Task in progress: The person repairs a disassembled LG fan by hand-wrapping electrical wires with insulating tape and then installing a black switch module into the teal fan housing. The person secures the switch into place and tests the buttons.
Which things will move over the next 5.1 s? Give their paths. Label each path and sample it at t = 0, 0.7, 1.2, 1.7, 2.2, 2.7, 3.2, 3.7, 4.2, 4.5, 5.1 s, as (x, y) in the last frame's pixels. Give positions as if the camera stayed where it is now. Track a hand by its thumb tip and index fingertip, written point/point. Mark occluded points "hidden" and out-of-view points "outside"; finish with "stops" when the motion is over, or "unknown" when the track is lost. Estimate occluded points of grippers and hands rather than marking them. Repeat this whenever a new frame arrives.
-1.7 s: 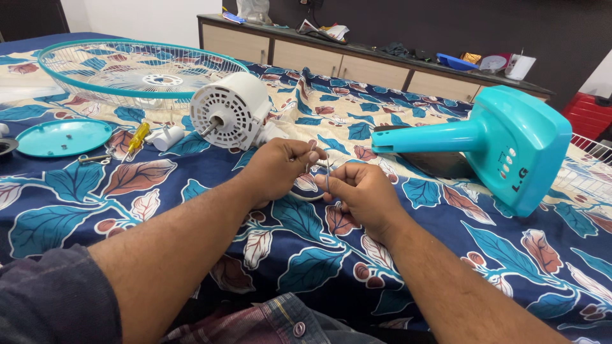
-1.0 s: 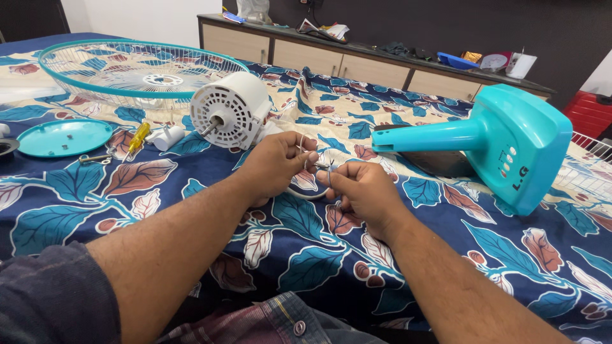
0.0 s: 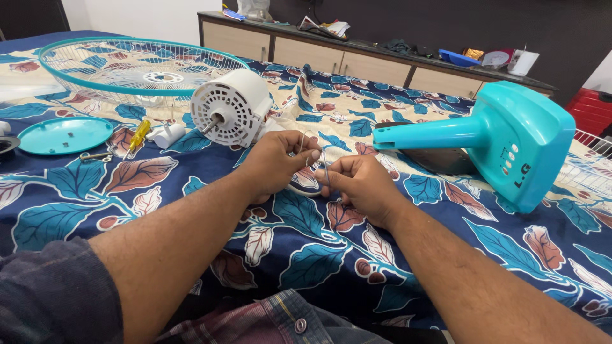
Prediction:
short blue and white wire piece: (322, 160) (323, 158) (323, 157) (326, 153) (320, 164) (322, 161) (324, 162) (324, 161) (320, 167) (318, 173) (318, 173)
left hand: (317, 155)/(319, 154) (316, 156)/(320, 155) (314, 155)/(321, 154) (307, 138)/(315, 146) (315, 156)/(318, 150) (318, 160)/(319, 157) (317, 161)/(318, 161) (318, 160)/(318, 160) (314, 154)/(312, 153) (312, 157)/(311, 156) (316, 166)/(314, 159)
right hand: (318, 177)/(324, 186) (321, 177)/(325, 186) (321, 176)/(326, 184) (328, 172)/(328, 174) (316, 183)/(320, 186) (322, 177)/(328, 186) (322, 178)/(329, 186) (325, 178)/(332, 185) (317, 188)/(324, 188) (316, 198)/(327, 197) (325, 194)/(333, 193)

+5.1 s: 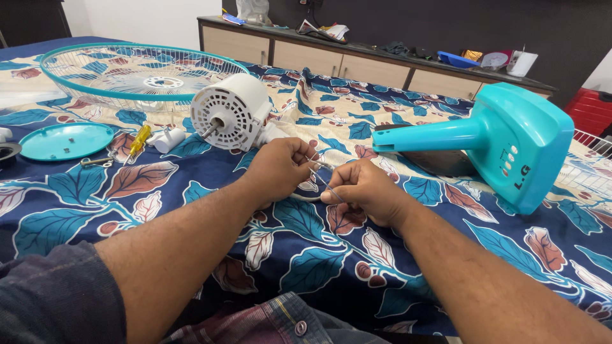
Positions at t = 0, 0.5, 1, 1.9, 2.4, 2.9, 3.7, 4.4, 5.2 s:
white motor cable with coloured wires: (313, 199) (316, 198) (330, 190) (337, 183) (337, 183) (316, 203) (316, 203) (318, 166) (318, 162)
short blue and white wire piece: (318, 176) (320, 178) (325, 162) (317, 132) (340, 168) (136, 82) (120, 134) stops
left hand: (317, 169)/(315, 162) (318, 171)/(316, 162) (314, 165)/(312, 161) (308, 119)/(303, 128) (346, 194)/(354, 162) (158, 100)/(133, 83) (264, 184)/(270, 153) (306, 193)/(303, 181) (308, 174)/(303, 175)
right hand: (326, 197)/(333, 196) (328, 197)/(336, 195) (339, 181)/(348, 182) (344, 159)/(363, 170) (335, 178)/(349, 181) (320, 193)/(326, 188) (313, 184)/(320, 181) (316, 193)/(317, 181) (310, 182)/(311, 176)

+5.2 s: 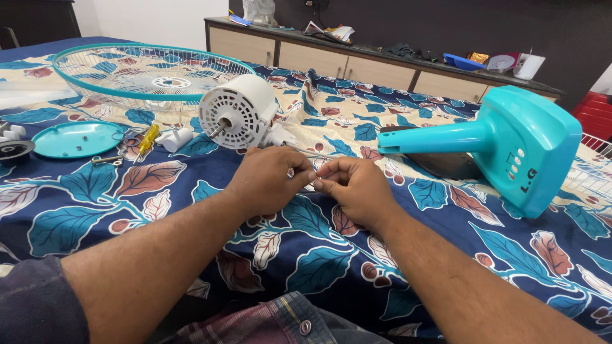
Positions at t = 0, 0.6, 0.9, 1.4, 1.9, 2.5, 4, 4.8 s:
left hand: (314, 176)/(308, 178) (320, 182)/(313, 169) (311, 176)/(304, 181) (312, 165)/(293, 186) (310, 174)/(304, 177) (298, 148)/(289, 177) (301, 177)/(304, 174) (309, 176)/(307, 173)
right hand: (316, 184)/(317, 178) (318, 182)/(319, 181) (319, 186)/(318, 182) (310, 189)/(315, 185) (314, 184)/(319, 181) (318, 187)/(323, 186) (326, 177)/(335, 176) (314, 187)/(319, 187)

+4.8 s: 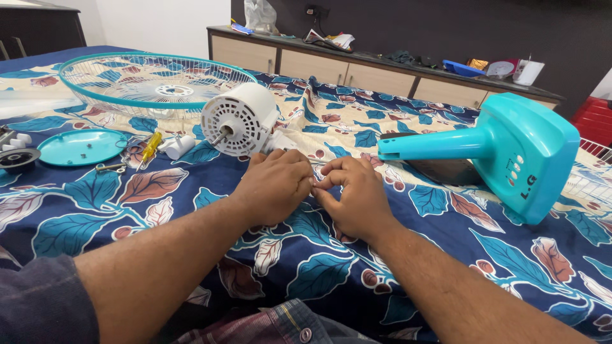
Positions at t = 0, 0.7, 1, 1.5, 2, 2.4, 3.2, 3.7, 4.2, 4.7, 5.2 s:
short blue and white wire piece: (134, 141) (134, 141) (134, 141) (134, 141) (134, 141) (134, 141) (130, 136) (128, 134) (279, 147) (280, 158) (288, 152)
left hand: (310, 182)/(308, 179) (313, 184)/(307, 181) (312, 174)/(303, 183) (303, 152)/(294, 187) (310, 170)/(302, 186) (304, 156)/(292, 172) (135, 142)/(124, 136) (128, 138)/(120, 130) (272, 153)/(279, 147) (296, 160)/(293, 161) (294, 166)/(293, 157)
right hand: (316, 193)/(320, 192) (318, 191)/(322, 188) (314, 194)/(320, 190) (317, 191)/(323, 188) (315, 194)/(321, 190) (318, 193)/(323, 191) (320, 185)/(324, 184) (319, 185)/(323, 184) (325, 181)/(329, 181) stops

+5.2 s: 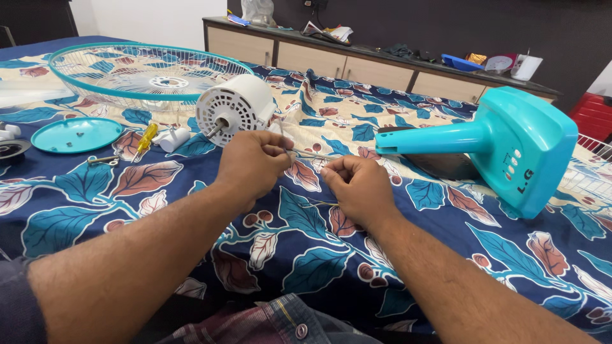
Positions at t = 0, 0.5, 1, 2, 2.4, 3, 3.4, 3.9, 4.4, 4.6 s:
white motor cable with coloured wires: (327, 160) (326, 160) (326, 160) (325, 158) (327, 159) (326, 160) (326, 158) (355, 175) (346, 159) (335, 161)
short blue and white wire piece: (285, 146) (312, 175) (319, 175) (307, 176) (281, 169) (291, 173) (297, 176) (315, 203) hidden hidden
left hand: (291, 160)/(290, 151) (317, 182)/(309, 192) (324, 180)/(309, 195) (316, 179)/(313, 191) (270, 184)/(268, 174) (270, 170)/(269, 166) (275, 175)/(279, 174) (313, 198)/(299, 192) (310, 139)/(313, 145) (325, 159)/(327, 159)
right hand: (324, 173)/(327, 174) (328, 166)/(329, 168) (327, 166)/(327, 167) (328, 165)/(328, 167) (329, 166)/(330, 167) (328, 169)/(329, 170) (324, 182)/(325, 163) (349, 212)/(345, 194) (345, 164)/(342, 165) (339, 169)/(337, 167)

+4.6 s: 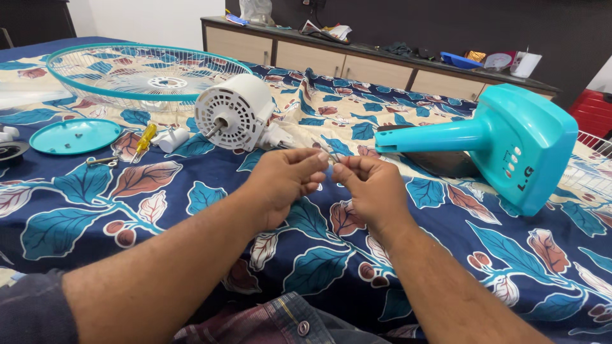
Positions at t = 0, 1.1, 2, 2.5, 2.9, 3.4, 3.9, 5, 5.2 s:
white motor cable with coloured wires: (333, 160) (332, 162) (384, 185) (415, 198) stops
short blue and white wire piece: hidden (309, 159) hidden hidden hidden hidden (257, 172) stops
black switch module with white buttons: (7, 134) (7, 134) (7, 134) (121, 129) (124, 108) (194, 60) (288, 138) (271, 121) (267, 129)
left hand: (323, 158)/(325, 158) (311, 156)/(313, 163) (149, 107)/(146, 104) (108, 127)/(92, 131) (106, 114)/(101, 113) (175, 71)/(180, 66) (277, 119)/(285, 116) (270, 142)/(272, 127) (269, 149)/(270, 126)
right hand: (337, 168)/(335, 165) (342, 162)/(346, 161) (237, 139)/(246, 136) (213, 183)/(226, 166) (215, 185)/(228, 175) (268, 123)/(264, 138) (321, 129)/(299, 139) (324, 138)/(324, 140) (307, 167)/(308, 164)

